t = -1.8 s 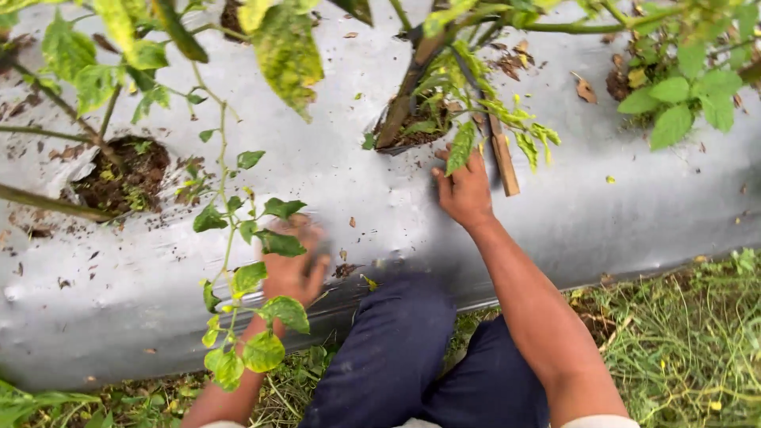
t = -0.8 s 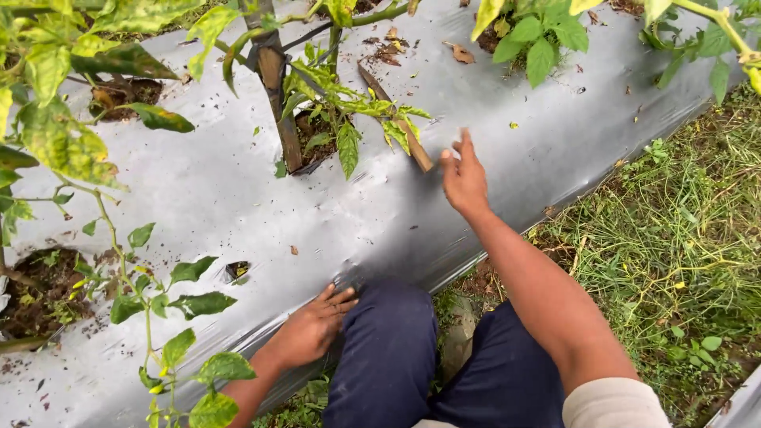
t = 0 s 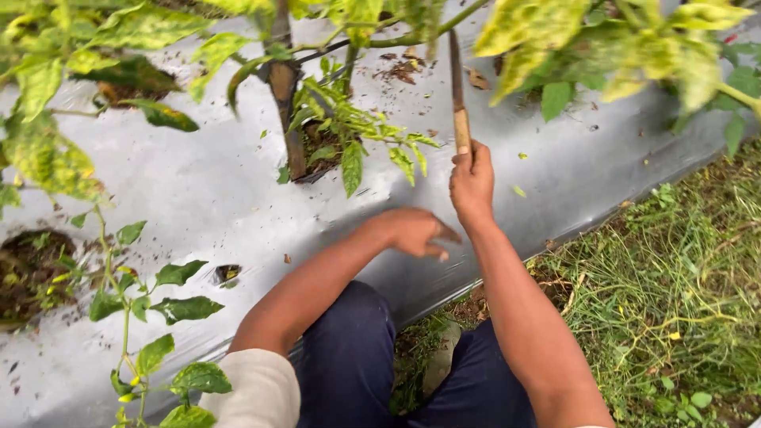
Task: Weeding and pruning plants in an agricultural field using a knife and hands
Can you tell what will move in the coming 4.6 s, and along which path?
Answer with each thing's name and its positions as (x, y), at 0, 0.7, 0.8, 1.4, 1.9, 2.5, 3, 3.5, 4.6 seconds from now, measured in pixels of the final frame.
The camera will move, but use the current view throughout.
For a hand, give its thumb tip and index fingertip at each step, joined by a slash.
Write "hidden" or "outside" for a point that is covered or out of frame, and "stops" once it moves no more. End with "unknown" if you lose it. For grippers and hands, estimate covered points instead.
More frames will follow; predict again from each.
knife with wooden handle: (459, 105) (419, 87) (417, 92) (414, 87) (417, 92) (404, 99) (430, 99) (405, 232) (388, 233)
left hand: (444, 252)/(444, 239) (317, 128)/(323, 127) (324, 120)/(322, 129) (310, 128)/(314, 124) (314, 123)/(307, 123) (304, 175)/(309, 169) (146, 268)/(106, 265) (84, 274)/(83, 268) (237, 263)/(229, 254)
right hand: (467, 153)/(464, 144) (424, 139)/(428, 137) (425, 137)/(426, 135) (416, 132)/(423, 130) (419, 135)/(424, 134) (415, 133)/(422, 132) (449, 139)/(449, 139) (424, 221)/(421, 221) (420, 242)/(410, 237)

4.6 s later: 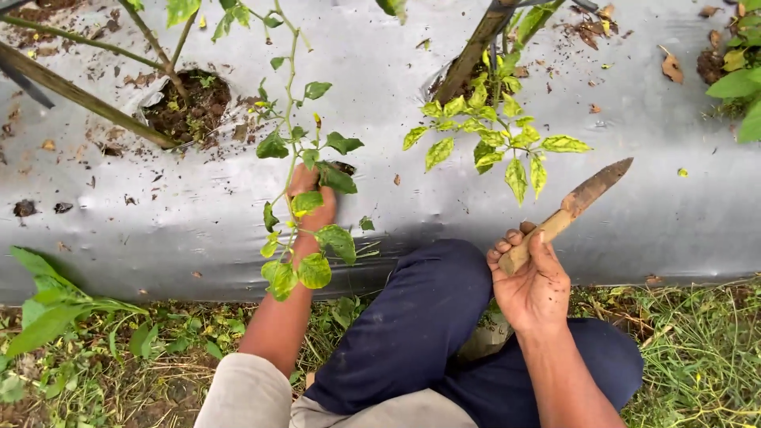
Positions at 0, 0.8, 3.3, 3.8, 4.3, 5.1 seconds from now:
knife with wooden handle: (567, 210) (558, 215) outside outside outside outside
left hand: (334, 180)/(329, 168) (371, 253)/(378, 246) unknown
right hand: (539, 233)/(528, 224) (528, 238)/(521, 228) outside outside outside outside

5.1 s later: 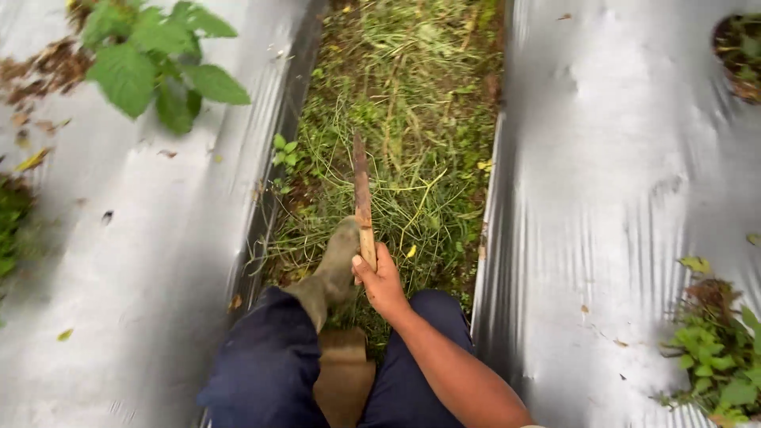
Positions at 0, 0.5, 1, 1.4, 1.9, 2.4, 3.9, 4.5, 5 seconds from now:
knife with wooden handle: (364, 214) (394, 172) (478, 209) (537, 290) outside outside (655, 351) (666, 357) (665, 335)
clump of weeds with roots: (717, 351) (717, 351) (717, 351) (717, 351) (717, 351) (717, 351) (714, 268) (704, 260) (688, 258)
left hand: (368, 211)/(375, 224) (408, 201)/(406, 201) (342, 222)/(351, 211) (447, 221)/(457, 210) (582, 368)/(639, 385) (659, 384)/(698, 373) (744, 302)/(753, 311) (708, 336)/(734, 322) (724, 287)/(719, 281)
right hand: (356, 255)/(358, 253) (388, 224)/(386, 215) (451, 270)/(461, 259) (487, 357)/(510, 332) outside outside (621, 361)/(655, 377) (638, 364)/(675, 376) (637, 344)/(669, 352)

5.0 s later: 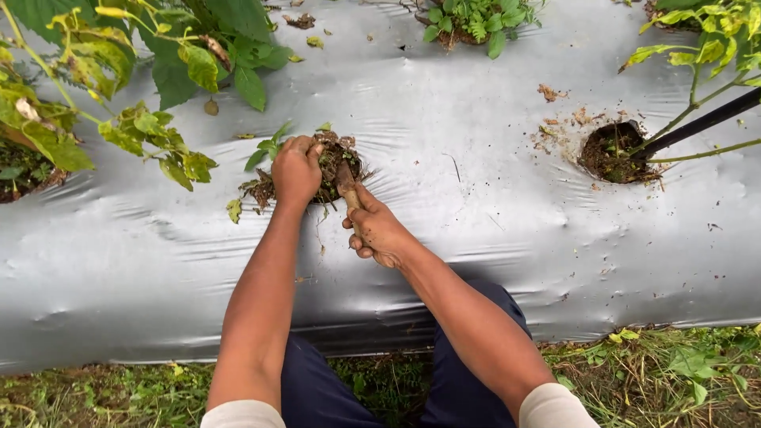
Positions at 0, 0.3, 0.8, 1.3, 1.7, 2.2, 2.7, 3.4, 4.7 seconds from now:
knife with wooden handle: (348, 190) (349, 189) (366, 192) (364, 167) (352, 168) (357, 173) (362, 183) (360, 179) (390, 183)
clump of weeds with roots: (297, 164) (297, 162) (291, 164) (297, 160) (301, 161) (295, 158) (290, 171) (298, 173) (281, 158)
left hand: (318, 146)/(315, 148) (319, 145)/(316, 149) (316, 145)/(314, 150) (302, 136)/(308, 145) (300, 142)/(307, 151) (312, 158)/(313, 155) (306, 179)/(294, 168) (305, 167)/(299, 163) (289, 152)/(261, 154)
right hand: (355, 210)/(362, 186) (358, 218)/(364, 189) (377, 231)/(378, 197) (377, 189)/(376, 164) (360, 185)/(357, 160) (370, 192)/(364, 166) (389, 204)/(382, 187) (376, 198)/(367, 179) (418, 199)/(405, 180)

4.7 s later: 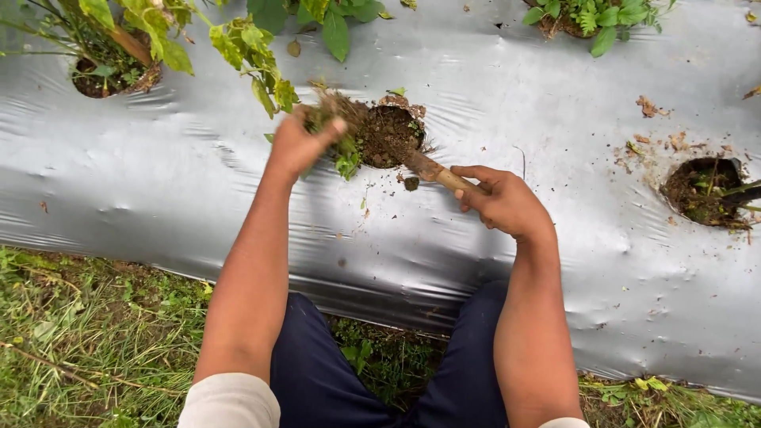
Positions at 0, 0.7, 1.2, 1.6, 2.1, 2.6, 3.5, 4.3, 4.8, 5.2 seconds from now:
knife with wooden handle: (438, 174) (446, 148) (426, 147) (419, 150) (464, 146) (480, 134) (458, 114) (507, 116) (505, 115) (498, 108)
clump of weeds with roots: (333, 128) (358, 135) (360, 140) (358, 140) (317, 117) (327, 122) (221, 229) hidden hidden hidden
left hand: (340, 122)/(312, 119) (356, 158)/(347, 141) (353, 161)/(351, 144) (346, 159)/(348, 138) (305, 124)/(296, 96) (327, 145)/(308, 117) (212, 253)/(209, 230) (400, 193)/(380, 152) (400, 145)/(388, 127) (397, 131)/(394, 131)
right hand: (464, 197)/(455, 173) (467, 127)/(473, 135) (436, 129)/(446, 136) (434, 136)/(442, 143) (499, 125)/(504, 138) (527, 132)/(528, 144) (469, 136)/(482, 124) (483, 150)/(501, 150) (484, 148)/(501, 147) (475, 147)/(493, 145)

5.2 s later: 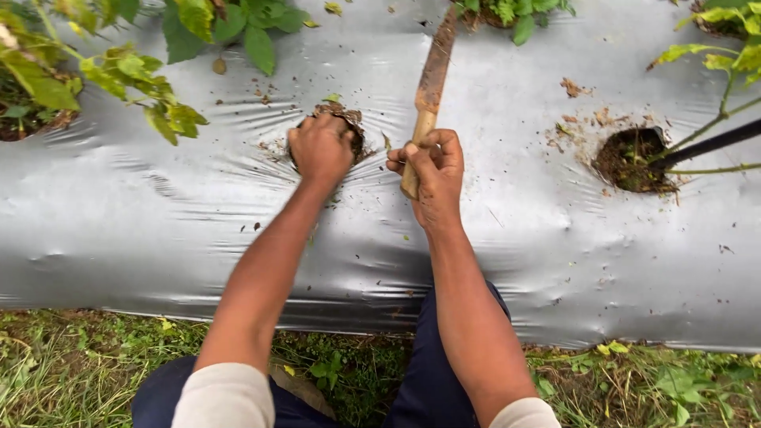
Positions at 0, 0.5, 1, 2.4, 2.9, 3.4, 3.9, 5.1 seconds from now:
knife with wooden handle: (427, 107) (421, 109) (420, 110) (409, 115) (392, 115) (375, 124) (386, 88) (426, 45)
chili branch with yellow-green leaves: (145, 89) (145, 89) (145, 89) (145, 89) (145, 89) (195, 104) (300, 168) (318, 196)
left hand: (345, 137)/(342, 138) (303, 176)/(300, 159) (290, 141)/(292, 141) (315, 172)/(314, 171) (169, 105)/(125, 97) (211, 132)/(207, 125) (278, 215)/(284, 210) (281, 231)/(288, 227)
right hand: (410, 147)/(428, 143) (408, 148)/(426, 142) (407, 148)/(425, 143) (398, 152)/(413, 146) (387, 164)/(401, 148) (386, 170)/(400, 142) (396, 122)/(406, 86) (445, 59)/(471, 48)

